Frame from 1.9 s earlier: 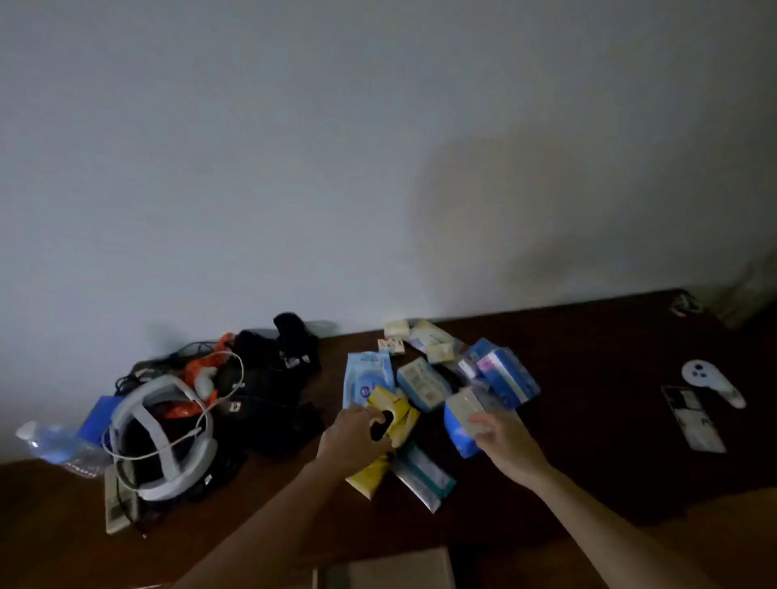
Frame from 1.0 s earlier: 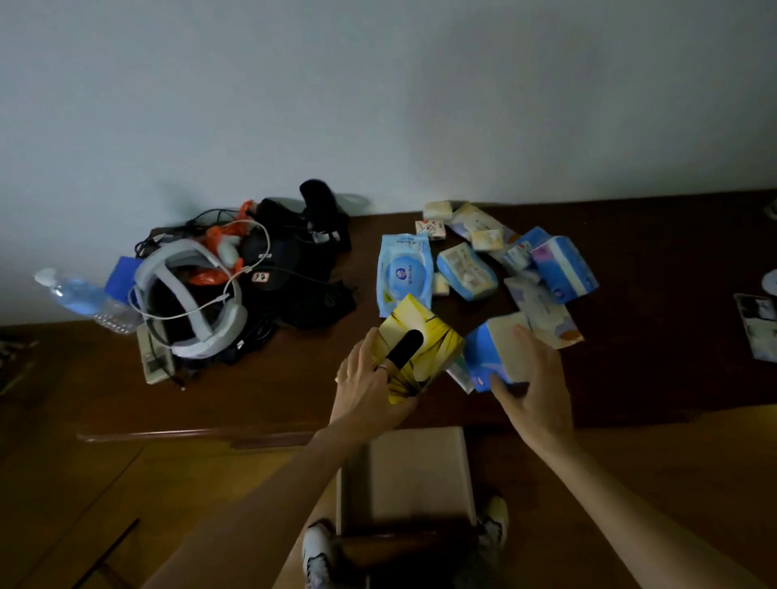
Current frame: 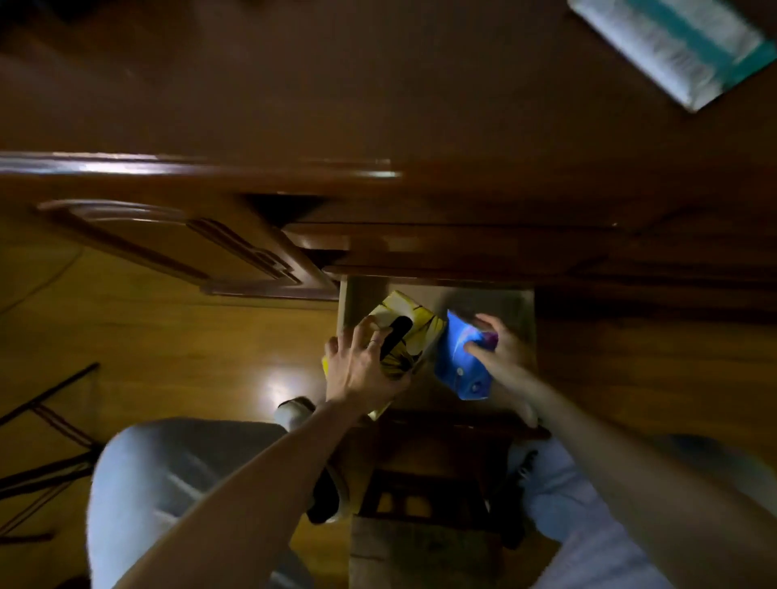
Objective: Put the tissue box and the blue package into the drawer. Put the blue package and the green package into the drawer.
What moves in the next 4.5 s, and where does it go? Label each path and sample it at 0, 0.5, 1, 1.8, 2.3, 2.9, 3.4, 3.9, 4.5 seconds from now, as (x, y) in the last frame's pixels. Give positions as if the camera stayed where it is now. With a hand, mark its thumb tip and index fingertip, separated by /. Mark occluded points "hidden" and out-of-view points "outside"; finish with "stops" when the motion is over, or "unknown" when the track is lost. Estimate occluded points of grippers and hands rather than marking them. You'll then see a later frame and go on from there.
yellow tissue box: (388, 346) (391, 392) (377, 400) (374, 392) stops
blue tissue pack: (466, 356) (457, 342) (455, 363) (459, 307) (381, 297) stops
green and white wipes packet: (680, 43) (680, 43) (680, 43) (680, 43) (680, 43) (680, 43) (680, 43) (727, 9) (776, 25)
left hand: (413, 375)/(386, 327) (416, 382)/(384, 343) (389, 395)/(365, 382) (386, 386)/(380, 365) (378, 382)/(378, 365) (379, 366)/(381, 342) (408, 139)/(421, 95) outside outside
right hand: (464, 344)/(475, 315) (455, 354)/(462, 324) (449, 372)/(454, 338) (470, 315)/(490, 318) (393, 311)/(397, 305) (415, 327)/(411, 316) (631, 101)/(648, 16) outside outside

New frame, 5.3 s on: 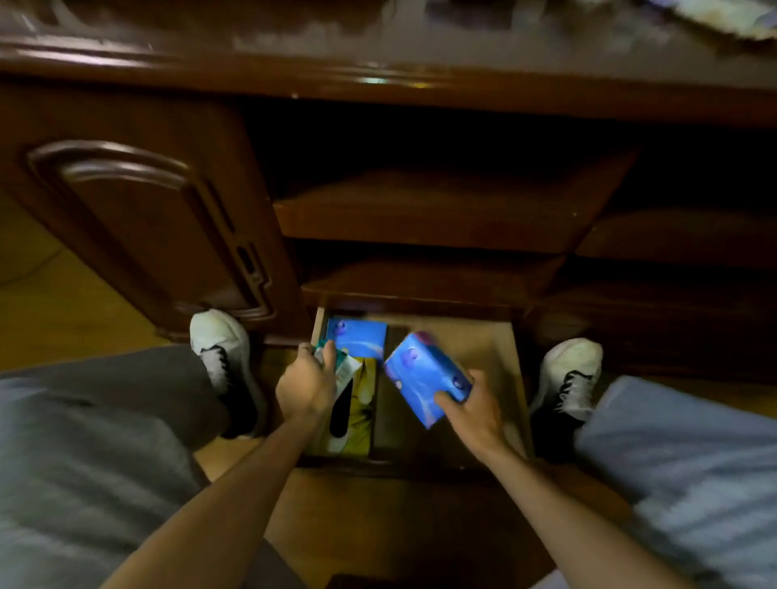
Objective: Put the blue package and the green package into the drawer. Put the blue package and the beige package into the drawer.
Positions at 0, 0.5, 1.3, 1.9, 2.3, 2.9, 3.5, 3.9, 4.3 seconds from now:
blue tissue pack with pink flower: (426, 376) (396, 414) (401, 424) stops
green and white wipes packet: (341, 368) (344, 398) (440, 377) (454, 425) (501, 447) stops
light blue wet wipes pack: outside outside outside outside outside outside outside outside (466, 134)
beige and light blue tissue pack: outside outside outside outside outside outside outside outside (595, 81)
left hand: (329, 342)/(317, 359) (339, 357)/(328, 372) (382, 365)/(376, 363) (393, 430)/(405, 407) (427, 212)/(439, 190) outside outside/(441, 8) outside (487, 165)/(420, 154)
right hand: (437, 395)/(455, 380) (400, 440)/(398, 422) (447, 375)/(447, 372) (446, 420)/(440, 417) (551, 195)/(533, 183) (551, 14)/outside outside outside (533, 176)/(547, 178)

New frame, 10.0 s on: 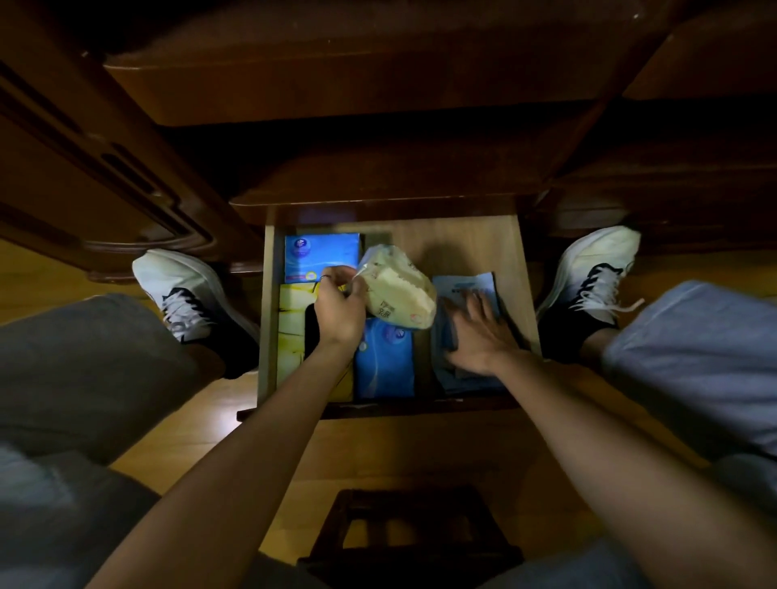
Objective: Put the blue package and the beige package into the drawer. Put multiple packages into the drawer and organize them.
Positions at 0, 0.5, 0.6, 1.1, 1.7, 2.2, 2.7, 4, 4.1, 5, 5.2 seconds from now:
green and white wipes packet: (474, 322) (474, 344) stops
beige and light blue tissue pack: (397, 288) (404, 277) (404, 273) (400, 263) (380, 283) stops
crumpled blue and purple tissue pack: hidden hidden hidden hidden hidden outside outside hidden hidden (410, 246) (403, 251)
flat lilac and orange wipes packet: hidden hidden hidden hidden hidden outside outside hidden hidden (461, 263) (456, 262)
left hand: (355, 277)/(352, 277) (370, 288)/(353, 272) (378, 291)/(362, 276) (344, 310)/(325, 281) (340, 318)/(322, 282) unknown
right hand: (442, 356)/(444, 296) (443, 267)/(436, 278) (421, 275)/(434, 269) (409, 255)/(434, 221) (390, 297)/(395, 267) outside outside unknown

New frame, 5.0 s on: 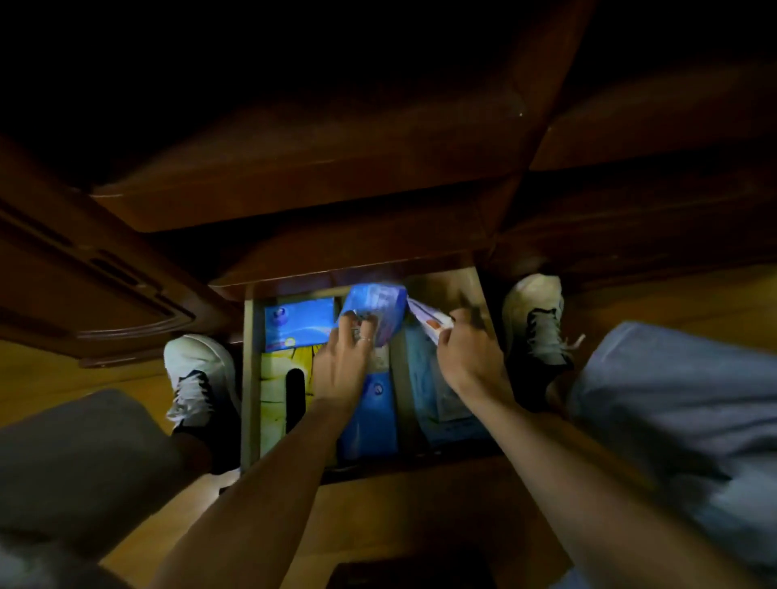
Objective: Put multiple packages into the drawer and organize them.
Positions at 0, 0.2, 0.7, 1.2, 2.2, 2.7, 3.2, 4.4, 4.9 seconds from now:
green and white wipes packet: (452, 398) (452, 398) (452, 398) (452, 398) (488, 343) (449, 350) (454, 347) hidden hidden
crumpled blue and purple tissue pack: (374, 311) (369, 315) (370, 326) (364, 320) (364, 320) (364, 320) (364, 320) (367, 339) (351, 364)
flat lilac and orange wipes packet: (430, 318) (427, 318) (426, 313) (408, 330) (439, 392) (436, 365) (437, 372) (445, 392) (445, 392)
white printed pocket tissue pack: hidden hidden (389, 354) (360, 325) (411, 363) (427, 380) (420, 397) (305, 354) (303, 358)
left hand: (348, 373)/(359, 338) (356, 359)/(361, 343) (399, 357)/(375, 317) (393, 326)/(375, 317) (425, 371)/(406, 355) (442, 397)/(442, 400) (431, 415)/(433, 418) (336, 344)/(335, 342) (350, 356)/(335, 341)
right hand: (448, 326)/(454, 318) (441, 328)/(450, 320) (441, 320)/(447, 308) (435, 325)/(431, 315) (472, 347)/(495, 328) (449, 369)/(455, 342) (445, 383)/(451, 351) (389, 333)/(394, 320) (367, 338)/(390, 318)

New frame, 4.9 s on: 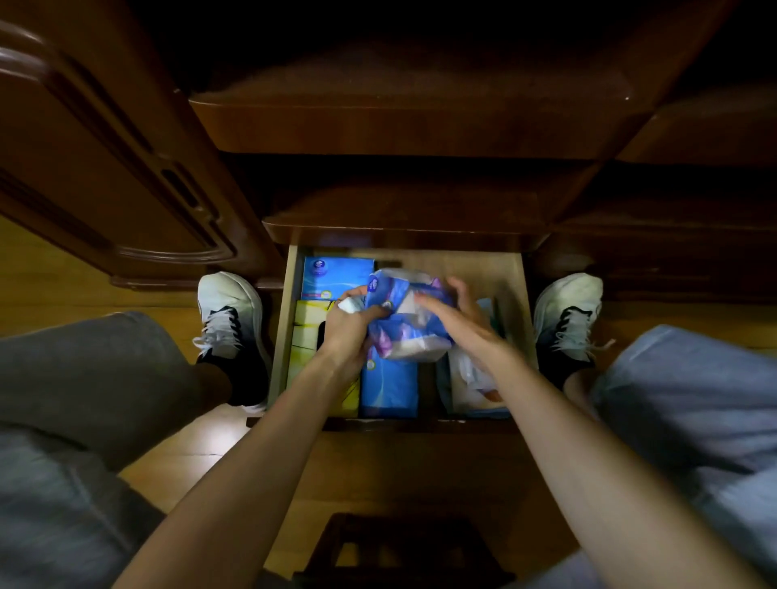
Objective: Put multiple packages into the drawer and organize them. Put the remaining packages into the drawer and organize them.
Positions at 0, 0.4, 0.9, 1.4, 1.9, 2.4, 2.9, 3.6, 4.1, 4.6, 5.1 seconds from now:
crumpled blue and purple tissue pack: (408, 316) (405, 287) (394, 292) (400, 297) (411, 297) (402, 310) stops
white printed pocket tissue pack: (351, 306) (314, 301) (341, 303) (369, 304) (398, 306) (397, 377) (395, 405) stops
left hand: (392, 314)/(377, 298) (336, 296)/(323, 291) (379, 316)/(387, 279) (384, 324)/(387, 295) (410, 316)/(395, 268) (346, 364)/(336, 332) (352, 149)/(365, 131) outside outside outside outside
right hand: (413, 299)/(433, 286) (412, 291)/(433, 275) (410, 275)/(421, 291) (404, 305)/(411, 294) (430, 296)/(429, 298) (396, 376)/(404, 353) (468, 156)/(449, 148) outside outside outside outside

